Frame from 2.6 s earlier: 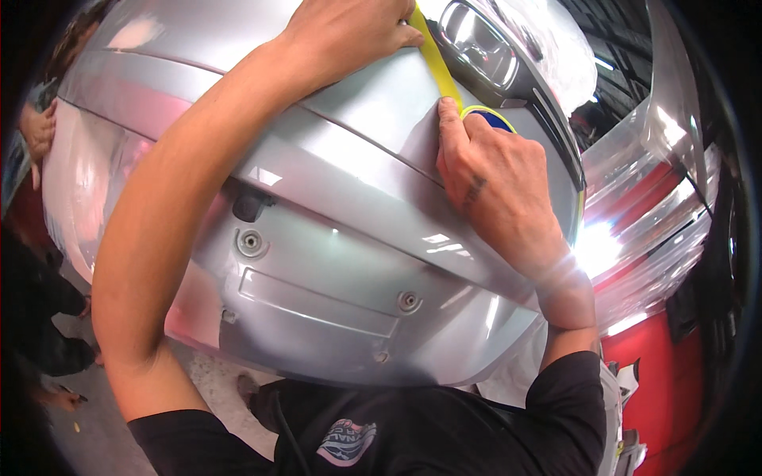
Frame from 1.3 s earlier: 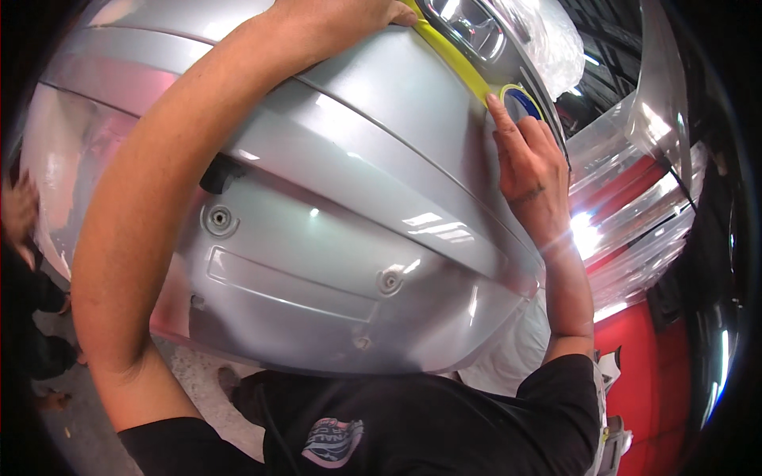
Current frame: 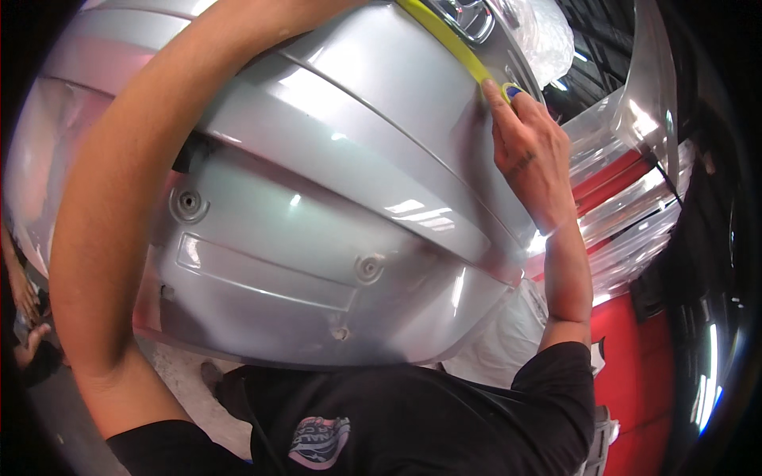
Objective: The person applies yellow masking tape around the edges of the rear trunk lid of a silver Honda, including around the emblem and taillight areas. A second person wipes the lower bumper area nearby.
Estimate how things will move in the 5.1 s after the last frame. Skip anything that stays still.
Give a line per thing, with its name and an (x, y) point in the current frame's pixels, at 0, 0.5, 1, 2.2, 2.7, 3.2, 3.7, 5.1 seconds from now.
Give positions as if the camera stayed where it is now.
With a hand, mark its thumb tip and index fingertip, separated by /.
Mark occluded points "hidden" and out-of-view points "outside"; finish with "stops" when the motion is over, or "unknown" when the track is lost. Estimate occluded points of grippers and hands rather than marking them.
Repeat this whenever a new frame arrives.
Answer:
roll of yellow masking tape: (513, 98) (523, 102) (521, 101) (510, 94) (531, 107) hidden hidden hidden
left hand: outside (375, 22)/outside outside (421, 21)/(447, 16) (410, 16)/(439, 9) (417, 19)/outside (407, 13)/outside (404, 12)/outside
right hand: (505, 118)/(486, 82) (497, 118)/(482, 78) (494, 120)/(481, 78) (481, 117)/(478, 80) (513, 131)/(523, 135) (519, 104)/(523, 109) (521, 77)/(518, 77) (516, 81)/(517, 85)

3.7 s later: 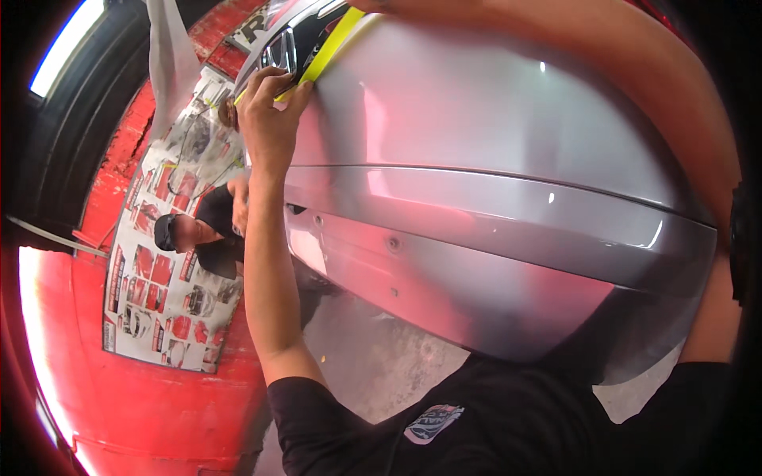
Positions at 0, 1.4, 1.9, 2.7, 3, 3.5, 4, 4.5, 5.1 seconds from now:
left hand: (307, 84)/(291, 77) (308, 84)/(289, 80) (304, 80)/(289, 69) (307, 77)/(292, 70) (306, 74)/(291, 71) (309, 68)/(290, 70) (313, 52)/(286, 45) (316, 49)/(291, 37) (320, 43)/(293, 27)

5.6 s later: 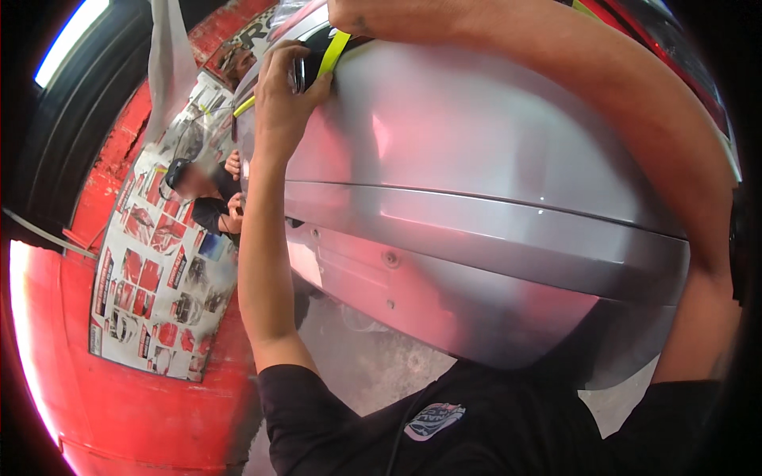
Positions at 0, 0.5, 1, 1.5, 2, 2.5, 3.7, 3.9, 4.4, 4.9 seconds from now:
roll of yellow masking tape: hidden hidden hidden outside hidden hidden (527, 60) (546, 87) (585, 106) (598, 113)
left hand: (327, 72)/(308, 51) (322, 70)/(311, 52) (326, 88)/(312, 64) (345, 53)/(328, 30) (339, 52)/(320, 33) (341, 37)/(322, 23) (321, 98)/(311, 69) (318, 94)/(314, 59) (315, 88)/(306, 51) (318, 78)/(302, 38)
right hand: (358, 9)/(365, 3) outside outside outside outside unknown

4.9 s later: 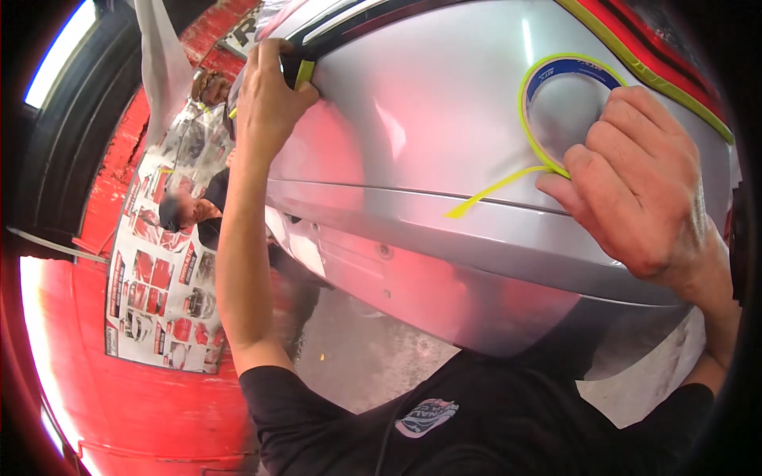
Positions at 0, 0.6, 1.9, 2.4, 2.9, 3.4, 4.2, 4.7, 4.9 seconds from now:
roll of yellow masking tape: (575, 114) (573, 114) (428, 97) (332, 105) (328, 103) (322, 107) (304, 154) (298, 147) (292, 153)
left hand: (303, 83)/(283, 45) (298, 93)/(290, 50) (287, 112)/(262, 98) (288, 98)/(283, 95) (295, 127)/(295, 109) (299, 129)/(302, 129) (268, 84)/(267, 82) (273, 77)/(270, 68) (272, 77)/(272, 72)
right hand: (573, 195)/(590, 162) (576, 199)/(588, 165) (437, 154)/(446, 153) (338, 129)/(351, 124) (330, 125)/(345, 120) (330, 134)/(339, 125) (333, 186)/(299, 165) (324, 172)/(291, 153) (313, 166)/(281, 150)

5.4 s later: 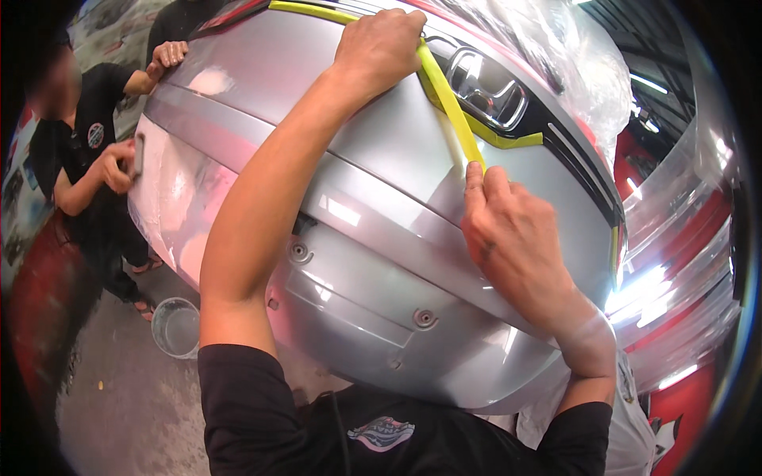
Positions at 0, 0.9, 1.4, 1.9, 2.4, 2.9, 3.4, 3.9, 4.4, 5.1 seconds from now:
roll of yellow masking tape: (480, 174) (482, 177) (483, 181) (486, 186) (505, 182) (524, 191) (547, 203) (577, 195) (552, 202) (548, 195)
left hand: (411, 42)/(410, 34) (414, 42)/(404, 37) (410, 44)/(402, 38) (429, 69)/(420, 51) (433, 94)/(422, 60) (438, 106)/(426, 71) (429, 103)/(420, 68) (424, 104)/(418, 68) (442, 197)/(433, 154) (446, 134)/(439, 78)
right hand: (488, 212)/(485, 179) (488, 214)/(485, 178) (483, 217)/(483, 201) (481, 216)/(481, 198) (490, 203)/(482, 168) (503, 213)/(487, 164) (535, 232)/(524, 186) (564, 229)/(556, 189) (539, 225)/(533, 191) (540, 222)/(533, 187)

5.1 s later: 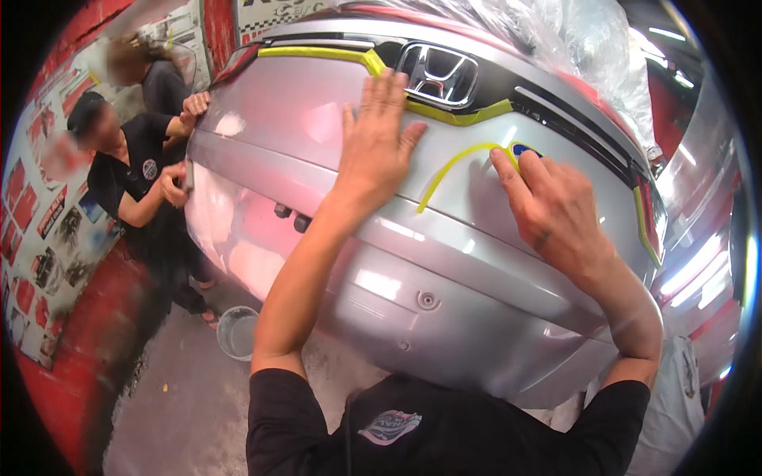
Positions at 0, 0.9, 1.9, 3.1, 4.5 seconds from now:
roll of yellow masking tape: (525, 158) (521, 159) (513, 151) (549, 143) (556, 84)
left hand: (418, 124)/(397, 75) (426, 217)/(418, 208) (393, 93)/(385, 89) (413, 140)/(401, 99) (457, 142)/(443, 110)
right hand: (523, 190)/(505, 154) (527, 187)/(510, 153) (518, 171)/(498, 140) (537, 172)/(541, 168) (546, 103)/(556, 113)

